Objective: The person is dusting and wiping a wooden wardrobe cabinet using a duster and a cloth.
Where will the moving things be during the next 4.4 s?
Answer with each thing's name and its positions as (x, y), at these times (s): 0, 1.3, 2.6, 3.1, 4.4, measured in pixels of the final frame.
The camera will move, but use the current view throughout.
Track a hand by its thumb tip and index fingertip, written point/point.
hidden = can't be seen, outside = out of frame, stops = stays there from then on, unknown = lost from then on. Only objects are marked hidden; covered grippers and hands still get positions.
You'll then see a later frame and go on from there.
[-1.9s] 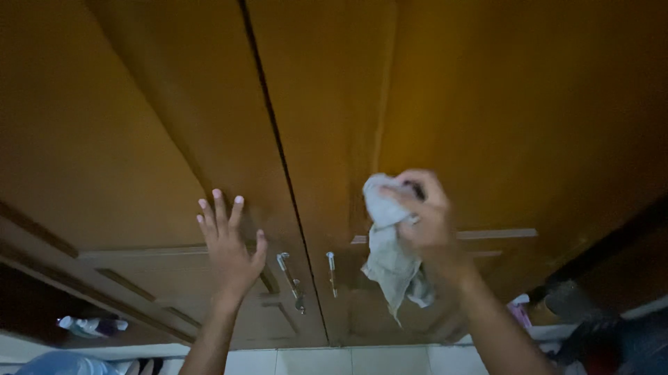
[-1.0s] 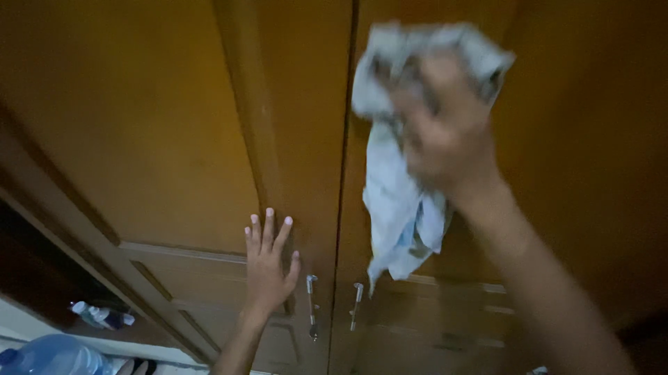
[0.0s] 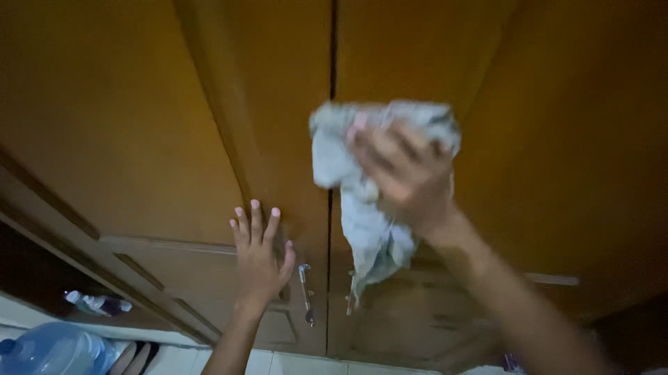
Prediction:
light grey cleaning cloth: (367, 198) (382, 270) (427, 298) (476, 318) (447, 345)
left hand: (289, 242)/(275, 211) (286, 245)/(273, 209) (284, 245)/(262, 210) (318, 298)/(328, 286) (464, 303)/(480, 292)
right hand: (354, 168)/(351, 140) (389, 254)/(378, 244) (454, 282)/(449, 261) (493, 329)/(504, 309) (439, 366)/(443, 344)

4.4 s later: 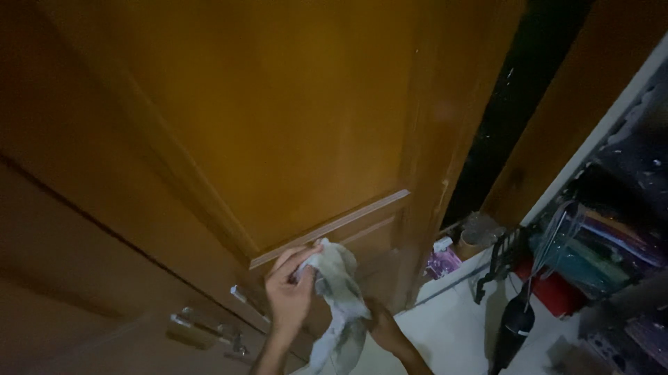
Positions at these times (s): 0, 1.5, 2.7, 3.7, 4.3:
light grey cleaning cloth: (341, 302) (407, 274) (431, 175) (419, 60) (424, 80)
left hand: (310, 266)/(317, 250) (396, 290)/(392, 276) (149, 127)/(74, 86) (177, 143)/(133, 116) (165, 143)/(121, 113)
right hand: (362, 320)/(359, 299) (387, 303)/(400, 271) (450, 164)/(463, 143) outside outside

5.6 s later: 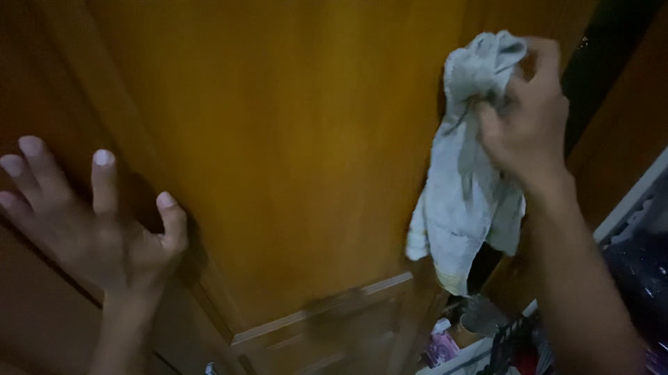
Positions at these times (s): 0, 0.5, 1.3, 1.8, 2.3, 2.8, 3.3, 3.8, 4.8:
light grey cleaning cloth: (463, 167) (456, 143) (445, 153) (442, 226) (436, 213) (468, 187) (429, 235) (434, 223) (424, 228)
left hand: (161, 199)/(104, 153) (160, 197)/(103, 149) (149, 202)/(94, 163) (136, 206)/(85, 160) (140, 205)/(82, 161) (128, 208)/(79, 161) (121, 207)/(65, 164) (136, 206)/(87, 159) (115, 210)/(66, 163)
right hand: (481, 98)/(483, 75) (479, 58)/(478, 52) (481, 85)/(481, 70) (451, 178)/(465, 164) (443, 162)/(460, 157) (487, 142)/(488, 133) (439, 205)/(457, 205) (450, 180)/(451, 171) (447, 198)/(450, 193)

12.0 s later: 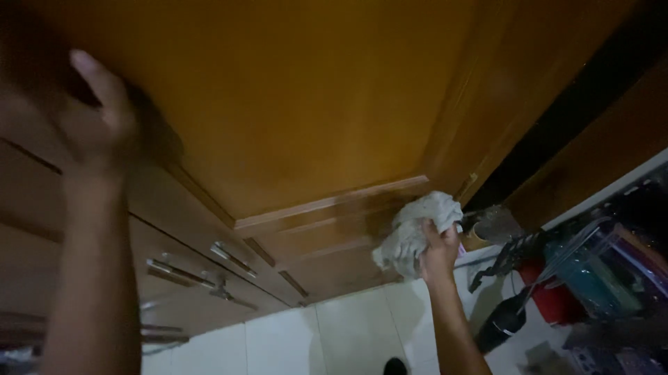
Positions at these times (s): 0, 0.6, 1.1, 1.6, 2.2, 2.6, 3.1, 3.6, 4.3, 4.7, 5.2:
light grey cleaning cloth: (412, 234) (403, 223) (397, 210) (364, 201) (366, 201) (392, 222) (410, 211) (397, 216) (375, 226) (390, 226) (413, 216)
right hand: (427, 222)/(433, 208) (420, 198)/(431, 183) (409, 194)/(427, 174) (367, 206)/(379, 184) (363, 212)/(372, 182) (420, 196)/(435, 171) (416, 181)/(432, 163) (413, 181)/(423, 167) (394, 191)/(399, 178) (416, 187)/(422, 171) (422, 180)/(426, 164)

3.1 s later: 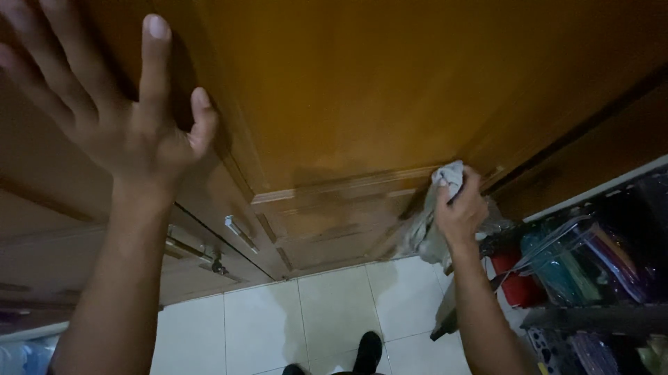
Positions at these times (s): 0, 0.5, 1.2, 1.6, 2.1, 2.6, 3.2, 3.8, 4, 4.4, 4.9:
light grey cleaning cloth: (431, 214) (418, 217) (395, 226) (412, 228) (437, 220) (421, 224) (417, 227) (438, 225) (429, 214) (414, 225) (434, 220)
left hand: (180, 104)/(161, 31) (185, 107)/(164, 35) (188, 108)/(169, 38) (182, 107)/(162, 40) (180, 106)/(144, 42) (180, 111)/(145, 43) (185, 110)/(148, 43) (172, 114)/(140, 42) (173, 114)/(136, 39) (184, 111)/(149, 40) (191, 111)/(158, 43)
right hand: (441, 184)/(461, 166) (439, 183)/(451, 170) (419, 192)/(426, 180) (444, 190)/(452, 175) (450, 184)/(457, 167) (451, 183)/(465, 169) (452, 187)/(461, 172) (464, 188)/(476, 174) (450, 187)/(458, 174) (447, 190)/(452, 177) (460, 182)/(468, 172)

